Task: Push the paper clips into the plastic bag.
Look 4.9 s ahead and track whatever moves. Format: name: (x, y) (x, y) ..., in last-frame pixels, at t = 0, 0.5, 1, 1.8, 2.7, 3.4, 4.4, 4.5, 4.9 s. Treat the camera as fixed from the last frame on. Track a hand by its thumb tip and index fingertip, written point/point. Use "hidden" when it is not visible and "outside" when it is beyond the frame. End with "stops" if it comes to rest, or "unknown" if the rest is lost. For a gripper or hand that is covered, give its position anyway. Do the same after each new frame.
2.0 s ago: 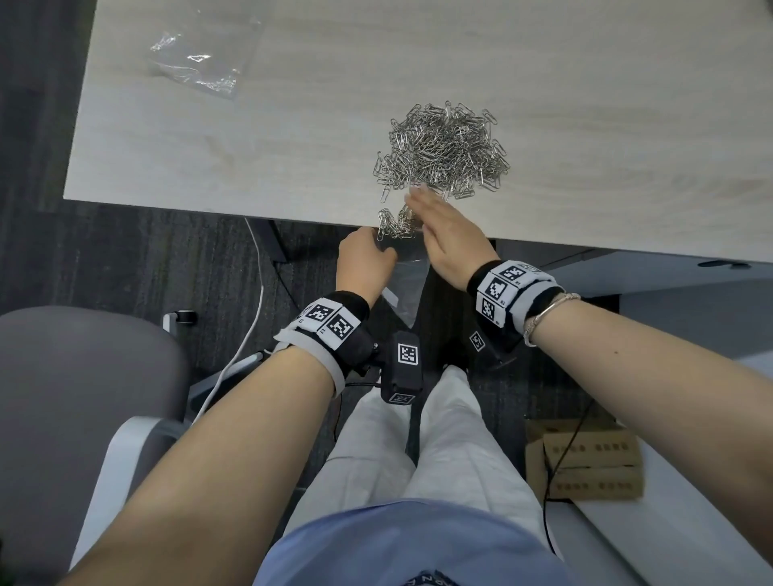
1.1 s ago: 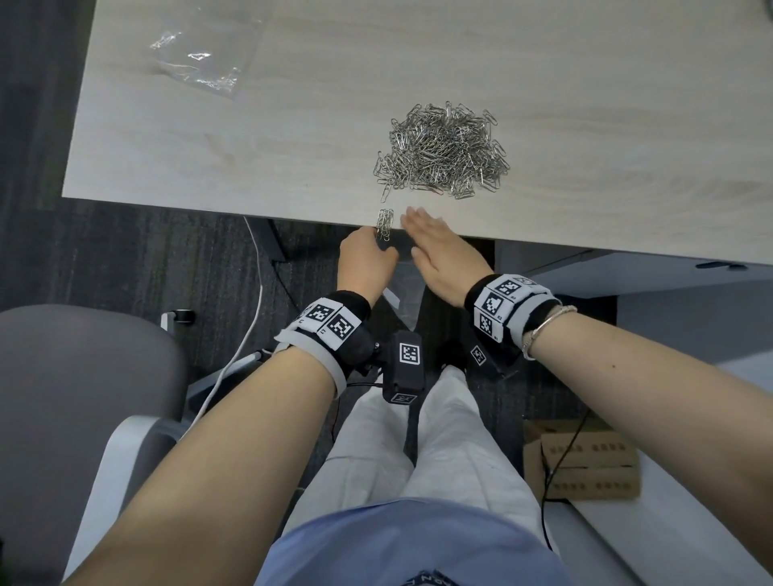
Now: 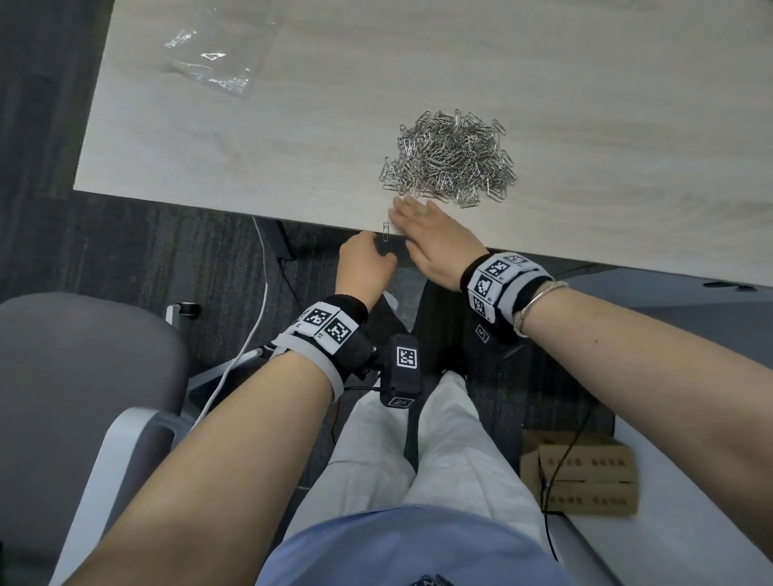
clear plastic bag: (407, 288) (426, 281) (453, 285) (454, 286) (428, 287) (421, 289) (419, 286) (414, 287) (414, 291)
left hand: (387, 252)/(383, 254) (407, 257)/(400, 257) (434, 258)/(424, 258) (434, 257)/(426, 255) (411, 255)/(404, 253) (402, 255)/(402, 257) (399, 256)/(396, 254) stops
right hand: (410, 240)/(393, 207) (493, 209)/(484, 171) (470, 237)/(465, 197) (475, 243)/(462, 208) (435, 251)/(414, 221) (430, 259)/(399, 231) (432, 242)/(404, 206) (421, 240)/(394, 203) (433, 261)/(394, 240)

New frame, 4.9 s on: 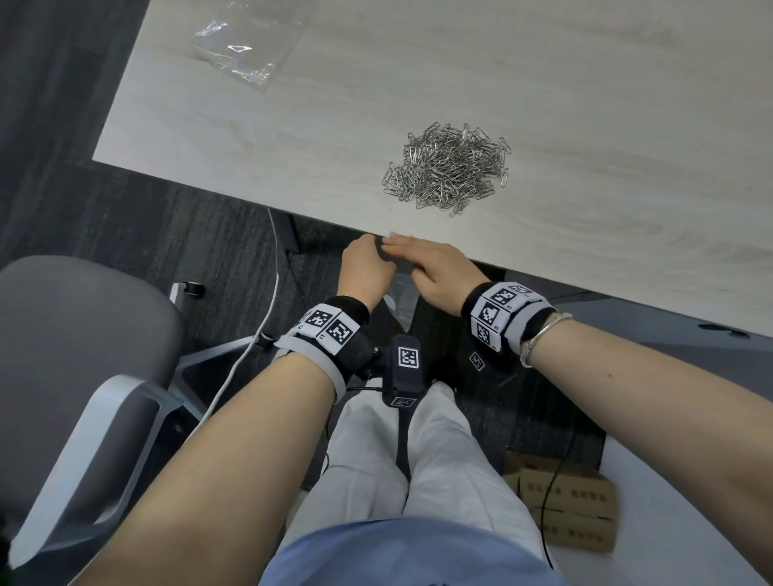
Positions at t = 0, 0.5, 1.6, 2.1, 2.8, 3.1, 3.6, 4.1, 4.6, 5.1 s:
clear plastic bag: (402, 295) (432, 287) (451, 290) (447, 297) (447, 294) (437, 293) (437, 289) (430, 298) stops
left hand: (387, 261)/(386, 255) (411, 267)/(406, 264) (431, 270)/(427, 262) (434, 270)/(425, 263) (432, 270)/(425, 262) (420, 266)/(412, 255) (420, 266)/(415, 256) (416, 262)/(411, 257) stops
right hand: (421, 268)/(386, 242) (467, 227)/(453, 202) (502, 218)/(504, 182) (461, 272)/(458, 233) (471, 252)/(458, 224) (456, 257)/(447, 219) (463, 256)/(447, 222) (455, 285)/(423, 255) (449, 250)/(439, 208) (452, 268)/(445, 226)

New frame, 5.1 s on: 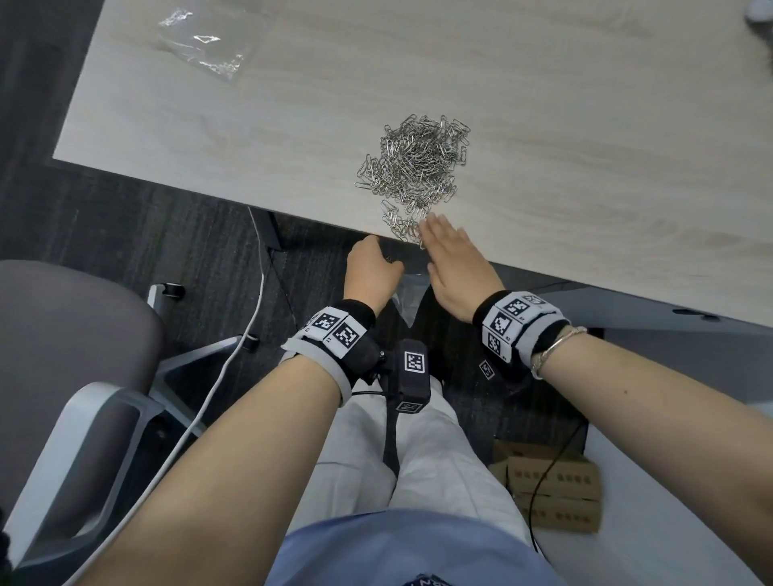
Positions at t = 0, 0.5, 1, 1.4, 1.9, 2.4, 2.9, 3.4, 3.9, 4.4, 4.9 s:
clear plastic bag: (412, 288) (410, 289) (407, 286) (411, 279) (427, 279) (442, 287) (442, 301) (444, 297) (442, 291) (431, 293) (432, 289)
left hand: (396, 259)/(389, 252) (394, 260)/(389, 251) (389, 259)/(383, 252) (392, 262)/(386, 254) (407, 265)/(403, 257) (423, 269)/(416, 261) (430, 269)/(423, 264) (433, 271)/(425, 264) (427, 270)/(422, 259) (418, 266)/(412, 260) (416, 267)/(410, 259)
right hand: (432, 262)/(424, 220) (417, 242)/(393, 205) (429, 263)/(402, 233) (456, 157)/(449, 117) (468, 190)/(466, 157) (487, 226)/(492, 189) (463, 296)/(441, 253) (458, 254)/(449, 210) (466, 239)/(461, 198) (450, 260)/(446, 219) (452, 229)/(457, 190)

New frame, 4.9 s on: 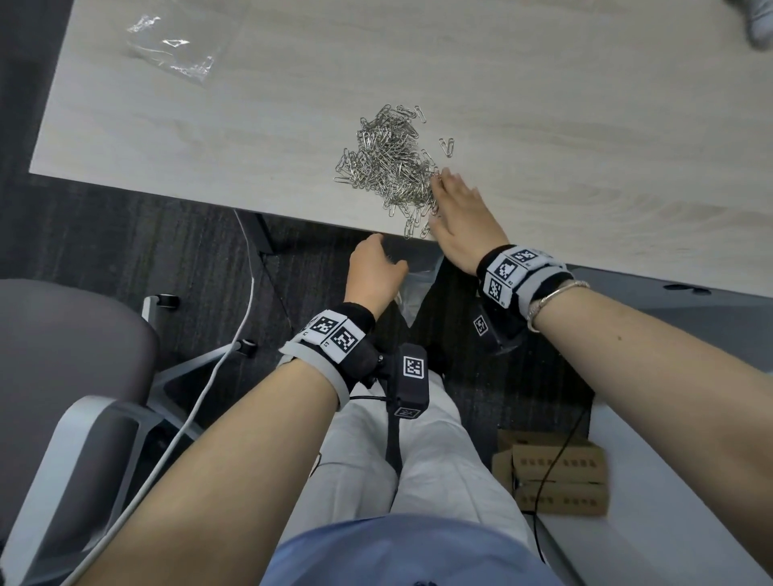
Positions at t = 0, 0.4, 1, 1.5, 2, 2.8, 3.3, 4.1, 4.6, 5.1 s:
clear plastic bag: (418, 279) (410, 295) (410, 285) (413, 281) (398, 296) (402, 287) (397, 288) (395, 279) (392, 285) (399, 271)
left hand: (401, 258)/(395, 251) (401, 259)/(399, 255) (396, 257)/(395, 250) (394, 258)/(386, 244) (388, 257)/(385, 252) (389, 256)/(384, 246) (383, 257)/(381, 247) (379, 257)/(376, 246) (381, 254)/(378, 250) (378, 254)/(375, 244)
right hand: (434, 218)/(436, 178) (415, 274)/(409, 236) (418, 246)/(416, 204) (436, 226)/(437, 184) (408, 277)/(388, 240) (427, 275)/(398, 240) (417, 273)/(390, 244) (417, 254)/(393, 227) (411, 270)/(386, 237) (437, 162)/(452, 125)

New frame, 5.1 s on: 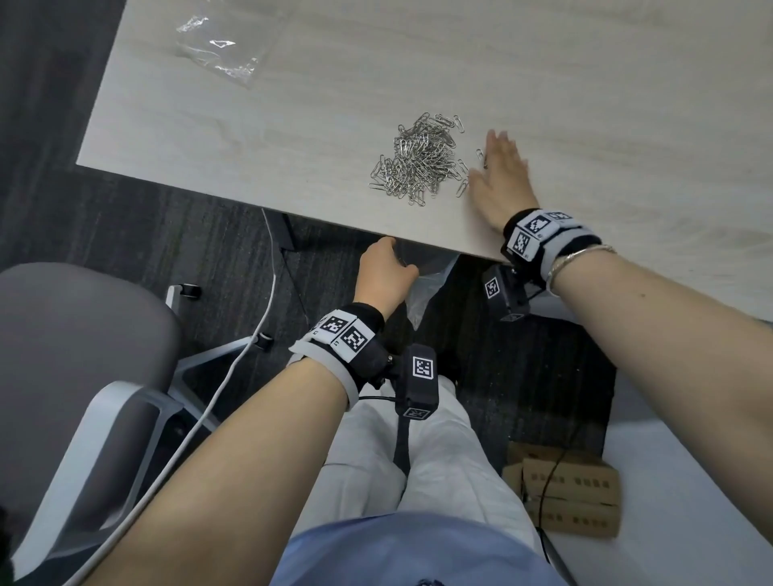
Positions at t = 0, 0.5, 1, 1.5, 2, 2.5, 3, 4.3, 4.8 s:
pile of silver paper clips: (418, 158) (416, 161) (416, 161) (415, 161) (413, 159) (415, 156) (404, 162) (408, 184) (409, 185)
clear plastic bag: (429, 280) (423, 290) (423, 293) (414, 285) (410, 285) (415, 278) (415, 273) (414, 288) (415, 289)
right hand: (474, 173)/(491, 136) (426, 251)/(431, 207) (437, 277)/(431, 238) (425, 236)/(422, 200) (428, 253)/(409, 223) (429, 229)/(410, 202) (416, 175)/(413, 138) (429, 274)/(422, 230) (434, 271)/(429, 229)

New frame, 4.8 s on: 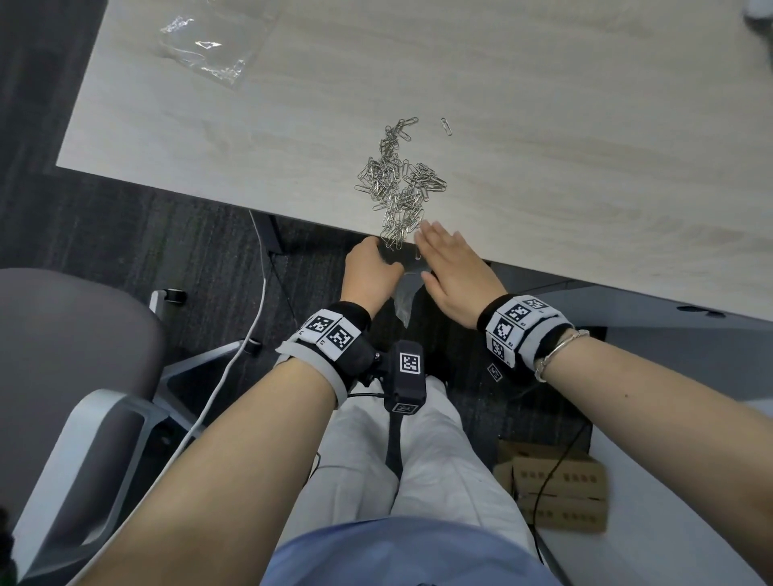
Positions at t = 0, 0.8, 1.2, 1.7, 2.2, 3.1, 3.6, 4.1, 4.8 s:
pile of silver paper clips: (399, 186) (398, 181) (397, 178) (395, 176) (394, 172) (379, 179) (384, 202) (390, 203) (382, 206)
clear plastic bag: (406, 290) (394, 296) (396, 287) (395, 284) (394, 292) (395, 271) (392, 275) (405, 283) (401, 296)
left hand: (395, 261)/(389, 255) (386, 256)/(385, 257) (382, 259)/(378, 250) (382, 258)/(378, 250) (384, 259)/(383, 257) (373, 256)/(373, 239) (375, 257)/(373, 244) (390, 261)/(390, 251) (391, 260)/(391, 260)
right hand: (425, 271)/(419, 230) (410, 283)/(390, 248) (404, 248)/(387, 210) (418, 252)/(398, 216) (416, 279)/(385, 245) (376, 159)/(376, 127) (421, 181)/(421, 142) (429, 256)/(425, 214) (404, 276)/(399, 243)

